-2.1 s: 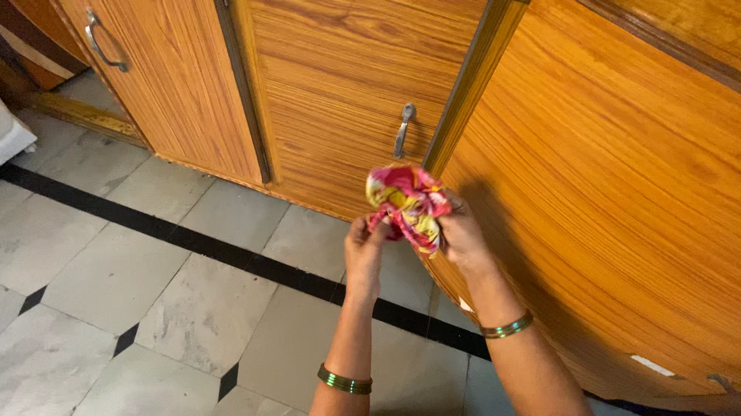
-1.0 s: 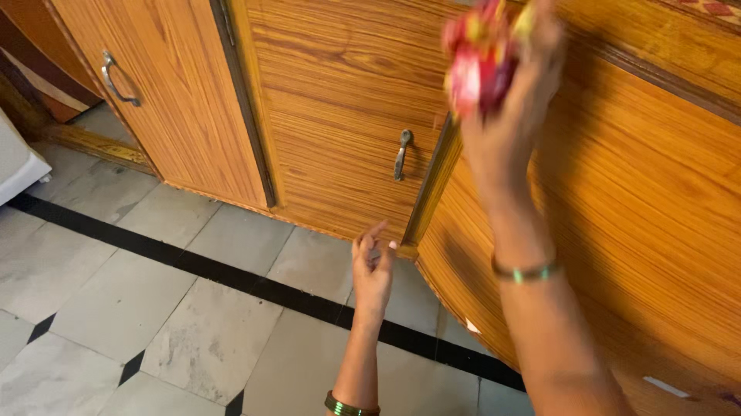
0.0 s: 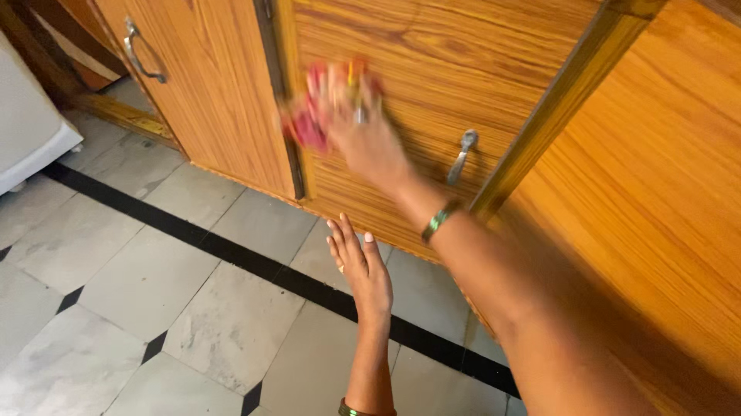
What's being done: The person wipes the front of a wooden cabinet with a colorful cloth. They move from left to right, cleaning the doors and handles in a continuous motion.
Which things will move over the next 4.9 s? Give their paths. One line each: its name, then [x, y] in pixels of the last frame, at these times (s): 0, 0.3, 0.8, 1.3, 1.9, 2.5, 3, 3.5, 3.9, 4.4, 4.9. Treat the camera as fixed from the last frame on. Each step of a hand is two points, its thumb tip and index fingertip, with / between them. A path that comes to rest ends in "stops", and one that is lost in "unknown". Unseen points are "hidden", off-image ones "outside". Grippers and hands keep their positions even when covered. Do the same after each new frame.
pink and yellow cloth: [330, 104] [359, 197] [352, 139] [358, 47] [351, 148] [473, 175] [521, 65] [373, 137] [325, 38] [325, 196] [408, 262]
left hand: [367, 235]/[341, 215] [367, 232]/[339, 214] [378, 235]/[341, 210] [372, 234]/[335, 211] [369, 232]/[330, 212] [373, 233]/[333, 213] [417, 245]/[385, 207] [413, 248]/[381, 214] [376, 240]/[337, 215] [349, 240]/[306, 220] [360, 245]/[314, 221]
right hand: [344, 120]/[305, 92] [359, 213]/[339, 187] [364, 155]/[333, 129] [372, 62]/[356, 45] [365, 154]/[339, 128] [464, 196]/[450, 173] [499, 99]/[512, 59] [378, 152]/[349, 119] [348, 71]/[351, 59] [312, 244]/[307, 211] [422, 281]/[412, 260]

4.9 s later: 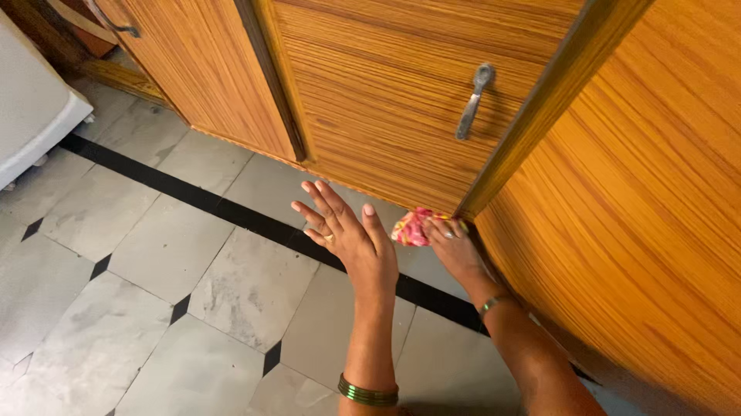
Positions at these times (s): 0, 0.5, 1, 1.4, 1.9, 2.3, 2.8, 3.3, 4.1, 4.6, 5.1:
pink and yellow cloth: [424, 226] [470, 182] [479, 173] [469, 233] [455, 211] [601, 11] [520, 96] outside outside hidden hidden
left hand: [367, 205]/[319, 183] [400, 213]/[352, 184] [402, 219]/[355, 187] [414, 215]/[378, 182] [447, 229]/[453, 211] [442, 217]/[436, 188] [431, 213]/[420, 189] [446, 216]/[402, 174] [477, 224]/[436, 180] [643, 344]/[633, 263] [731, 391]/[740, 301]
right hand: [439, 246]/[428, 225] [485, 211]/[478, 184] [465, 195]/[484, 167] [454, 262]/[451, 257] [459, 224]/[468, 190] [573, 55]/[648, 3] [497, 124]/[498, 80] outside outside unknown

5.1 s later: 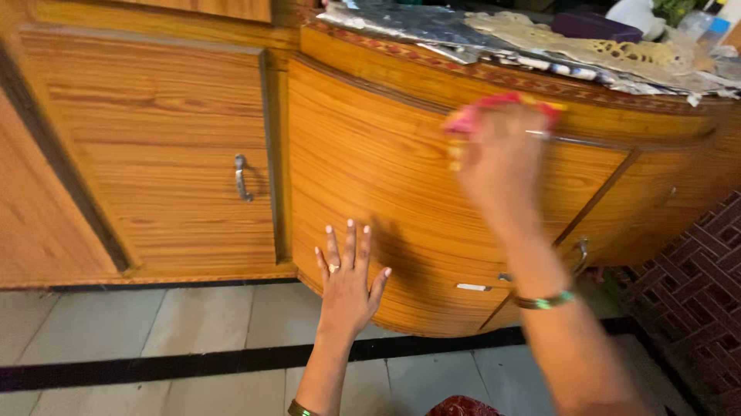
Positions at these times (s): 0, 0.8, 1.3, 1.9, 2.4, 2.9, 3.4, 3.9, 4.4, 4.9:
pink and yellow cloth: [496, 122] [544, 137] [444, 105] [324, 77] [585, 146] [395, 97] [268, 86] [545, 135] [454, 117] [291, 66]
left hand: [389, 269]/[366, 226] [400, 274]/[381, 228] [395, 276]/[370, 237] [395, 276]/[372, 237] [402, 287]/[384, 245] [393, 281]/[370, 241] [382, 281]/[359, 243] [380, 282]/[358, 244] [382, 280]/[356, 242] [376, 275]/[350, 239]
right hand: [470, 139]/[477, 121] [531, 155]/[540, 135] [412, 129]/[428, 105] [322, 104]/[317, 85] [585, 155]/[596, 150] [375, 116]/[384, 99] [278, 74]/[275, 63] [534, 146]/[543, 140] [428, 128]/[447, 123] [272, 79]/[275, 64]

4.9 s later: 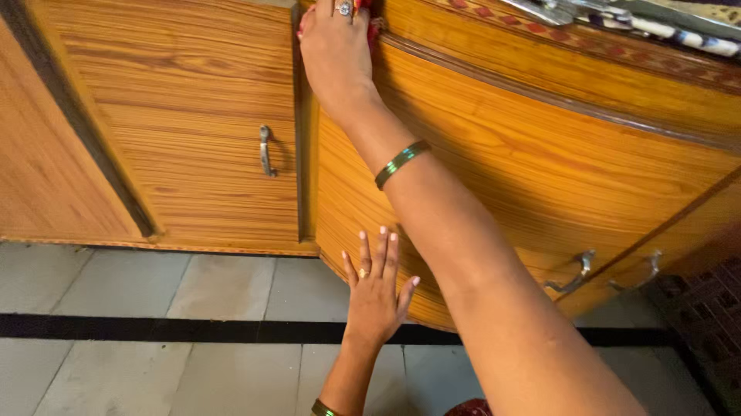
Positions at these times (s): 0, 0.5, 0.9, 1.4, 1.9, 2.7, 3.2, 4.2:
pink and yellow cloth: [340, 21] [657, 131] [619, 127] [352, 17] [579, 108] [412, 49] [393, 48] [391, 213]
left hand: [417, 278]/[391, 235] [428, 293]/[408, 245] [429, 294]/[408, 246] [431, 287]/[406, 241] [432, 298]/[416, 249] [425, 289]/[402, 242] [423, 288]/[398, 242] [403, 273]/[370, 232]
right hand: [317, 37]/[322, 18] [637, 152]/[653, 133] [591, 142]/[609, 129] [321, 35]/[329, 13] [557, 131]/[568, 109] [387, 76]/[396, 46] [380, 90]/[379, 54] [405, 256]/[382, 232]

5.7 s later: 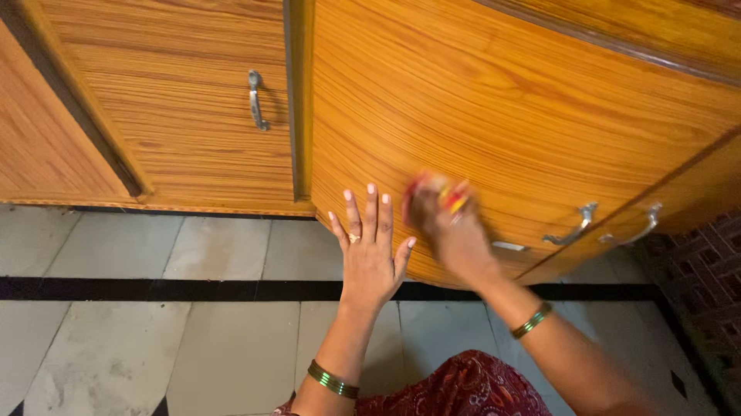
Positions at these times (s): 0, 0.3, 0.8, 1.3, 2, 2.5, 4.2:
pink and yellow cloth: [438, 199] [509, 179] [612, 147] [521, 188] [529, 31] outside outside
left hand: [414, 238]/[385, 193] [427, 244]/[398, 197] [480, 257]/[461, 206] [485, 263]/[472, 214] [459, 229]/[426, 185] [397, 204]/[352, 169] [427, 221]/[388, 180]
right hand: [440, 223]/[424, 189] [495, 204]/[478, 180] [568, 165]/[604, 130] [505, 214]/[512, 180] [475, 65]/[504, 6] outside outside

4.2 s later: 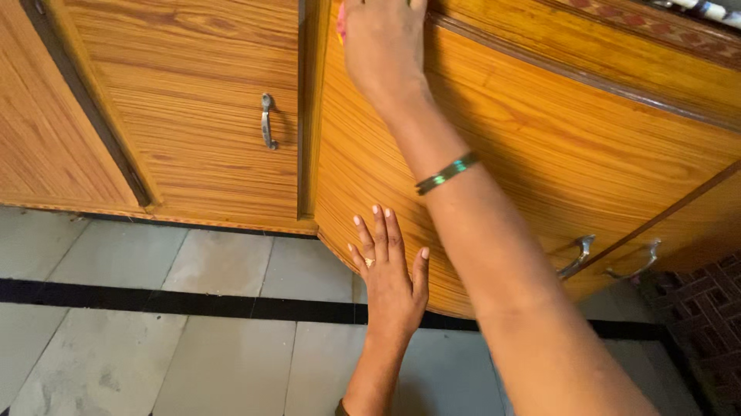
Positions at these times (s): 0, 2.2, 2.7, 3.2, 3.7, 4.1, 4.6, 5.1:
pink and yellow cloth: [345, 21] hidden [679, 115] [641, 94] outside [431, 22] outside [517, 47]
left hand: [423, 250]/[387, 209] [455, 296]/[443, 262] [458, 282]/[446, 236] [461, 271]/[434, 223] [438, 263]/[409, 219] [440, 272]/[412, 226] [445, 282]/[417, 234] [436, 266]/[405, 222]

